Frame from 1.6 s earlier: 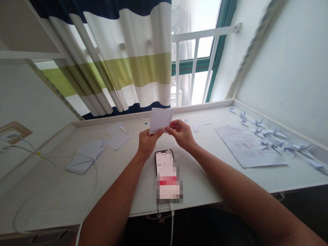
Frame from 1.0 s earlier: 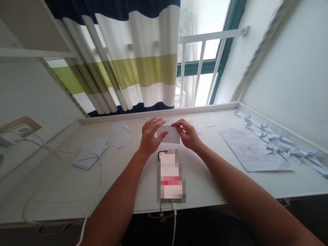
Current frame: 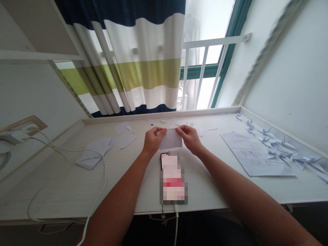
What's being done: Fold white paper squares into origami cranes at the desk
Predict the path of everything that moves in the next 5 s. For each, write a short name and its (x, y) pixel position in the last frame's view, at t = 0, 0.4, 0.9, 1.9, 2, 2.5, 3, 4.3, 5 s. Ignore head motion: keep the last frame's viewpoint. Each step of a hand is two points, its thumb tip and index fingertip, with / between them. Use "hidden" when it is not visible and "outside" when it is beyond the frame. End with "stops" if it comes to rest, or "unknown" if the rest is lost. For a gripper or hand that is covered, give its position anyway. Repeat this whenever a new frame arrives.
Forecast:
white paper sheet: (171, 138) (173, 139) (176, 138) (172, 131) (172, 132) (172, 134) (173, 134) (168, 138) (178, 132)
left hand: (167, 128)/(165, 132) (167, 126)/(163, 132) (171, 132)/(170, 129) (167, 130)/(166, 128) (166, 130)/(165, 129) (166, 130)/(163, 130) (166, 130)/(163, 130) (163, 129)/(162, 130) (160, 125)/(159, 127)

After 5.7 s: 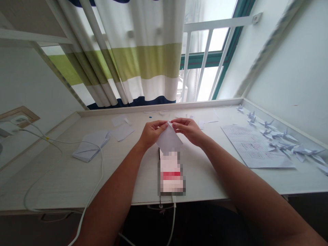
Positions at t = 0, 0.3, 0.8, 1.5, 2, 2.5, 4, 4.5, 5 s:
white paper sheet: (169, 139) (168, 144) (163, 149) (161, 152) (164, 153) (167, 147) (168, 139) (165, 133) (168, 138)
left hand: (170, 124)/(170, 123) (173, 128)/(170, 129) (171, 131)/(170, 133) (173, 136)/(171, 138) (173, 134)/(171, 135) (173, 129)/(170, 131) (171, 124)/(169, 126) (164, 118)/(162, 120) (169, 122)/(167, 126)
right hand: (172, 124)/(171, 123) (171, 127)/(171, 129) (170, 131)/(172, 133) (172, 137)/(174, 139) (171, 134)/(174, 135) (173, 127)/(174, 130) (170, 126)/(172, 131) stops

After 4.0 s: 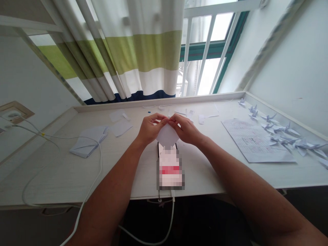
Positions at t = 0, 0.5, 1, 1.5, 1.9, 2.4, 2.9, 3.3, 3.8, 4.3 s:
white paper sheet: (168, 134) (164, 128) (167, 133) (149, 119) (159, 122) (163, 123) (168, 126) (168, 130) (169, 124) (169, 130)
left hand: (170, 119)/(168, 120) (163, 112)/(161, 115) (168, 117)/(167, 120) (140, 103)/(140, 108) (151, 105)/(151, 110) (156, 108)/(155, 111) (167, 119)/(166, 119) (167, 119)/(165, 122) (162, 115)/(160, 117) (169, 119)/(167, 122)
right hand: (169, 121)/(171, 126) (169, 122)/(170, 127) (167, 121)/(171, 128) (169, 124)/(173, 130) (168, 118)/(168, 111) (171, 115)/(172, 119) (171, 118)/(170, 121) (171, 119)/(171, 125) (174, 113)/(174, 112) (170, 118)/(170, 121)

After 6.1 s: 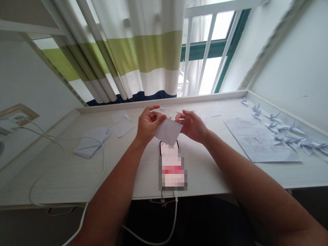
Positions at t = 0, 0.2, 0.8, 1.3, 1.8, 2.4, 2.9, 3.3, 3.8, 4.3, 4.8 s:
white paper sheet: (169, 131) (171, 135) (168, 137) (171, 138) (168, 137) (163, 138) (161, 135) (162, 136) (163, 140) (166, 148) (162, 146)
left hand: (169, 115)/(161, 107) (172, 118)/(165, 109) (172, 119)/(162, 116) (175, 123)/(166, 115) (174, 126)/(165, 116) (170, 123)/(167, 119) (168, 122)/(164, 117) (169, 122)/(165, 118) (172, 126)/(168, 125) (174, 131)/(171, 134) (174, 130)/(169, 132)
right hand: (179, 111)/(179, 121) (172, 119)/(175, 121) (171, 124)/(168, 119) (172, 125)/(172, 123) (171, 128)/(172, 127) (170, 125)/(173, 125) (171, 139)/(176, 139) (174, 132)/(176, 134) (171, 127)/(172, 131) (171, 131)/(176, 137) (171, 129)/(174, 136)

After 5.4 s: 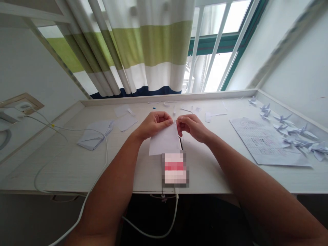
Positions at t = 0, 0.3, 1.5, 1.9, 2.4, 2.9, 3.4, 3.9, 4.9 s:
white paper sheet: (165, 139) (166, 139) (168, 146) (168, 146) (168, 143) (168, 141) (171, 146) (171, 145) (170, 143)
left hand: (176, 121)/(171, 123) (174, 120)/(172, 122) (176, 130)/(172, 131) (176, 129)/(171, 130) (176, 127)/(172, 128) (176, 125)/(171, 127) (177, 133)/(177, 134) (177, 130)/(175, 132) (178, 129)/(174, 132)
right hand: (175, 119)/(179, 129) (174, 123)/(177, 130) (174, 127)/(180, 133) (174, 124)/(179, 132) (174, 124)/(180, 131) (175, 123)/(179, 129) (175, 127)/(180, 134) (174, 124)/(182, 130) (178, 127)/(185, 132)

